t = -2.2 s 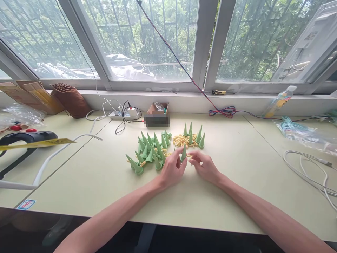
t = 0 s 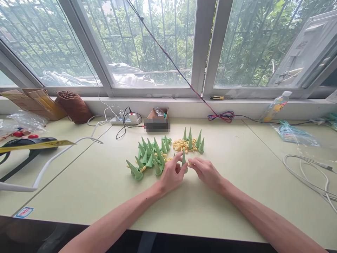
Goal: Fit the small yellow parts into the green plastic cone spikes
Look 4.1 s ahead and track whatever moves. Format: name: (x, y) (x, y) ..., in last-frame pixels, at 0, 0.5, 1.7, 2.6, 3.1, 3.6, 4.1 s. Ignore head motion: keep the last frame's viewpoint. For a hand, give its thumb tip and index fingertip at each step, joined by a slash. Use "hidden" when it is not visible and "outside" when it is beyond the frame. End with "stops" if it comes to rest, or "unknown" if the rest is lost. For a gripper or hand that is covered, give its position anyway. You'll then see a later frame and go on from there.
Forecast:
left hand: (186, 164)/(186, 154) (186, 165)/(188, 155) (188, 166)/(189, 157) (186, 164)/(185, 155) (187, 165)/(185, 155) (188, 169)/(189, 159) (188, 169)/(191, 161)
right hand: (191, 165)/(187, 164) (192, 164)/(189, 168) (193, 162)/(189, 162) (190, 166)/(188, 162) (190, 166)/(188, 163) (191, 164)/(193, 171) (192, 163)/(197, 173)

